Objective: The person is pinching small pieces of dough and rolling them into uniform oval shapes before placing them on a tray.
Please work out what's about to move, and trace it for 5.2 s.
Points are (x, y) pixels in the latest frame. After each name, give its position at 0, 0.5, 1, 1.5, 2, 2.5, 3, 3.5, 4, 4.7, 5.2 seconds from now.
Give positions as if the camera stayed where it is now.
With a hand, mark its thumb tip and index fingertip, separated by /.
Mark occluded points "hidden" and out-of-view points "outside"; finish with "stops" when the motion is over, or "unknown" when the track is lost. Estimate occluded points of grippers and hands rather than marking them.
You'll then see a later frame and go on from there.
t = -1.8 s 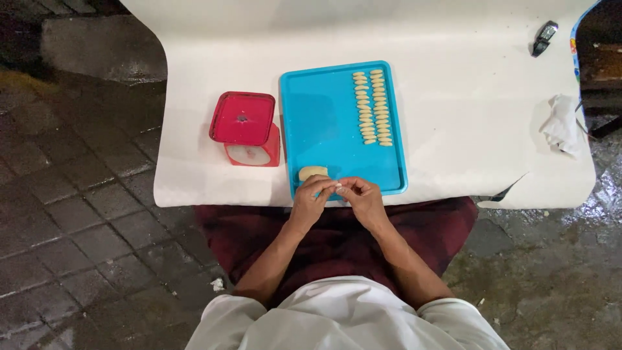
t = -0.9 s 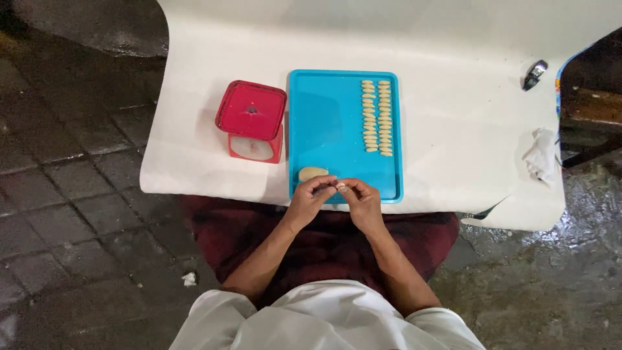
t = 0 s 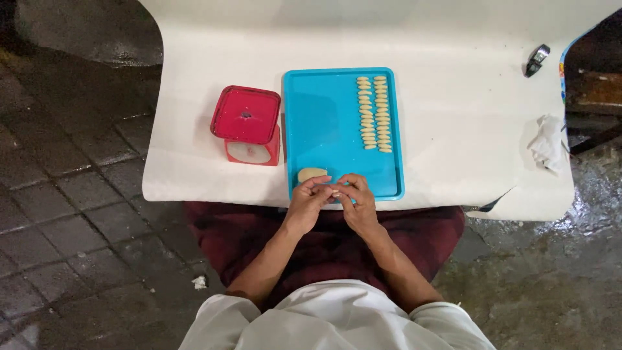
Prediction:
left hand: (332, 190)/(330, 179) (333, 188)/(331, 183) (337, 193)/(332, 178) (336, 196)/(336, 181) (335, 196)/(336, 183) (338, 195)/(340, 182) (337, 193)/(340, 188) (331, 191)/(331, 181) stops

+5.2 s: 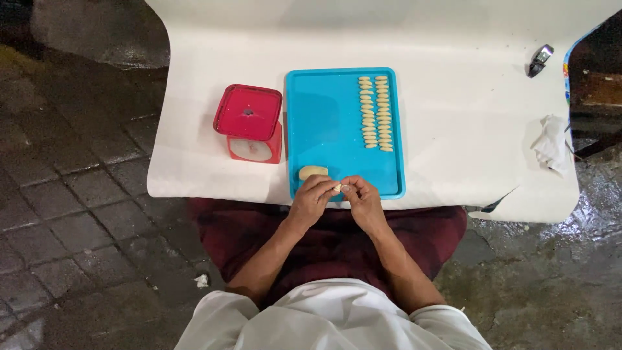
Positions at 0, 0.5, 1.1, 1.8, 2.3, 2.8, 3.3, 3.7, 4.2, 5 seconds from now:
small dough piece: (337, 188) (338, 183) hidden hidden (317, 177) (318, 172) (336, 173) (364, 153) stops
left hand: (333, 186)/(338, 178) (332, 181)/(334, 177) (336, 183)/(336, 172) (300, 158)/(323, 164) (287, 151)/(320, 136) (289, 153)/(323, 133) (333, 176)/(336, 169) (324, 175)/(325, 170) (311, 181)/(313, 178) (312, 181)/(314, 173)
right hand: (343, 186)/(341, 186) (337, 185)/(341, 175) (348, 171)/(347, 154) (305, 160)/(311, 123) (353, 149)/(338, 113) (319, 178)/(318, 170) (339, 177)/(339, 171) (370, 157)/(369, 153) (366, 150)/(366, 147) (348, 167)/(345, 162)

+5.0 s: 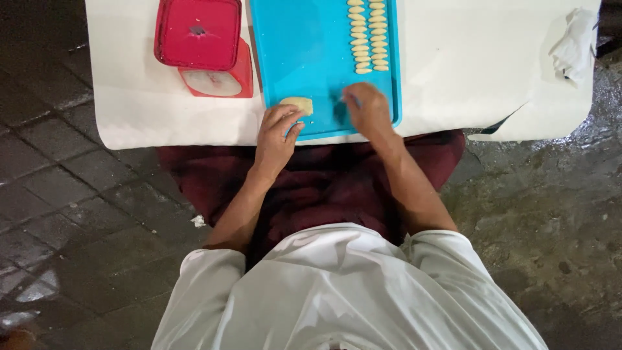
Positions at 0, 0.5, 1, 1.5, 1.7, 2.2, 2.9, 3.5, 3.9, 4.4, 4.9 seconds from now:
small dough piece: hidden hidden hidden hidden hidden (338, 106) (328, 122) (306, 118) (206, 55) (209, 49) (241, 65)
left hand: (303, 121)/(305, 111) (306, 118)/(303, 98) (306, 112)/(302, 94) (305, 111)/(302, 94) (306, 110)/(303, 92) (309, 112)/(310, 96) (327, 130)/(329, 109) (308, 119)/(309, 112) (204, 52)/(206, 51) (204, 48)/(198, 44) (244, 71)/(240, 66)
right hand: (345, 97)/(342, 92) (314, 114)/(308, 98) (316, 106)/(306, 98) (319, 111)/(306, 99) (319, 110)/(310, 100) (340, 109)/(336, 99) (330, 126)/(329, 119) (333, 117)/(322, 135) (352, 109)/(339, 127) (358, 108)/(346, 123) (342, 113)/(336, 120)

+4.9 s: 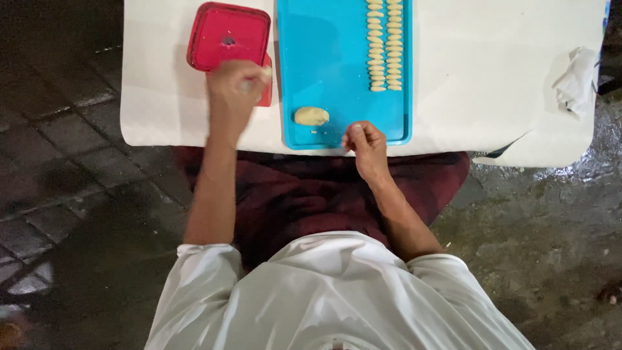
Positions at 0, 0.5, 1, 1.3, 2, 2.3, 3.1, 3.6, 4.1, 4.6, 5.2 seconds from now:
small dough piece: (266, 73) (331, 139) (332, 141) (336, 143) (340, 150) (337, 146) (336, 144) (338, 141) (334, 150) (339, 141) (334, 155)
left hand: (268, 79)/(265, 75) (331, 140)/(332, 133) (328, 143)/(331, 146) (333, 145)/(328, 142) (335, 146)/(332, 155) (331, 144)/(334, 152) (335, 147)/(336, 146) (337, 144)/(333, 142) (333, 150)/(335, 142) (333, 147)/(336, 137) (329, 150)/(329, 143)
right hand: (355, 127)/(349, 133) (334, 140)/(332, 137) (334, 142)/(331, 131) (339, 143)/(334, 143) (337, 151)/(330, 141) (332, 151)/(335, 140) (340, 143)/(338, 142) (342, 146)/(337, 136) (333, 150)/(343, 142) (336, 148)/(339, 141) (329, 156)/(331, 149)

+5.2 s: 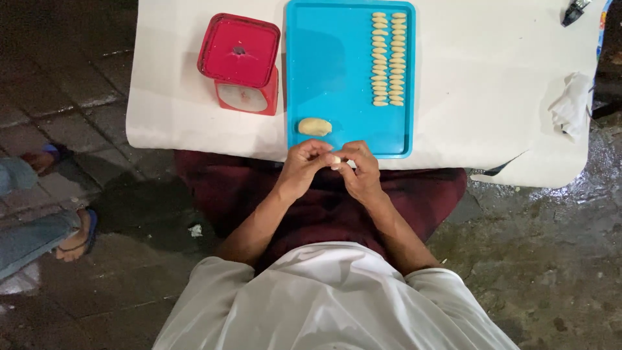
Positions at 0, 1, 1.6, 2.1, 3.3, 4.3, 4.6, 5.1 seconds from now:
left hand: (332, 156)/(331, 148) (340, 153)/(339, 142) (337, 155)/(336, 168) (333, 149)/(337, 151) (335, 158)/(333, 150) (341, 166)/(332, 144) (338, 157)/(335, 149) (338, 163)/(330, 168)

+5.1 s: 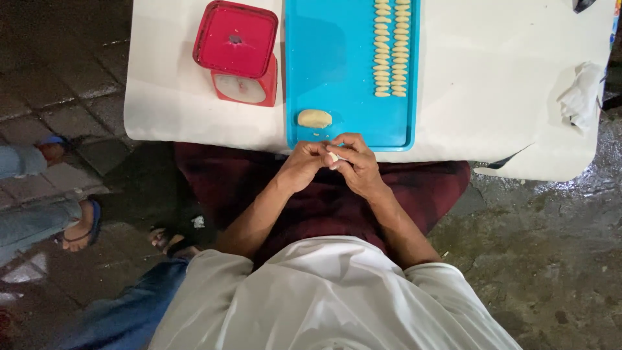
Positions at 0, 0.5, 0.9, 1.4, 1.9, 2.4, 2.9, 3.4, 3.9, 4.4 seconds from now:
small dough piece: (332, 157) (338, 148) (338, 152) (332, 145) (336, 146) (333, 154) (342, 150) (333, 145) (334, 132) (336, 135)
left hand: (338, 158)/(329, 163) (335, 149)/(335, 139) (332, 150)/(338, 138) (332, 143)/(332, 141) (332, 147)/(339, 135) (337, 149)/(326, 158) (338, 151)/(336, 134) (332, 144)/(332, 144) (331, 133)/(334, 126) (335, 136)/(336, 127)
right hand: (330, 160)/(328, 145) (331, 154)/(334, 142) (337, 150)/(334, 144) (329, 150)/(332, 140) (337, 148)/(347, 137) (329, 157)/(328, 142) (342, 143)/(335, 143) (332, 149)/(333, 137) (340, 136)/(331, 127) (339, 136)/(338, 129)

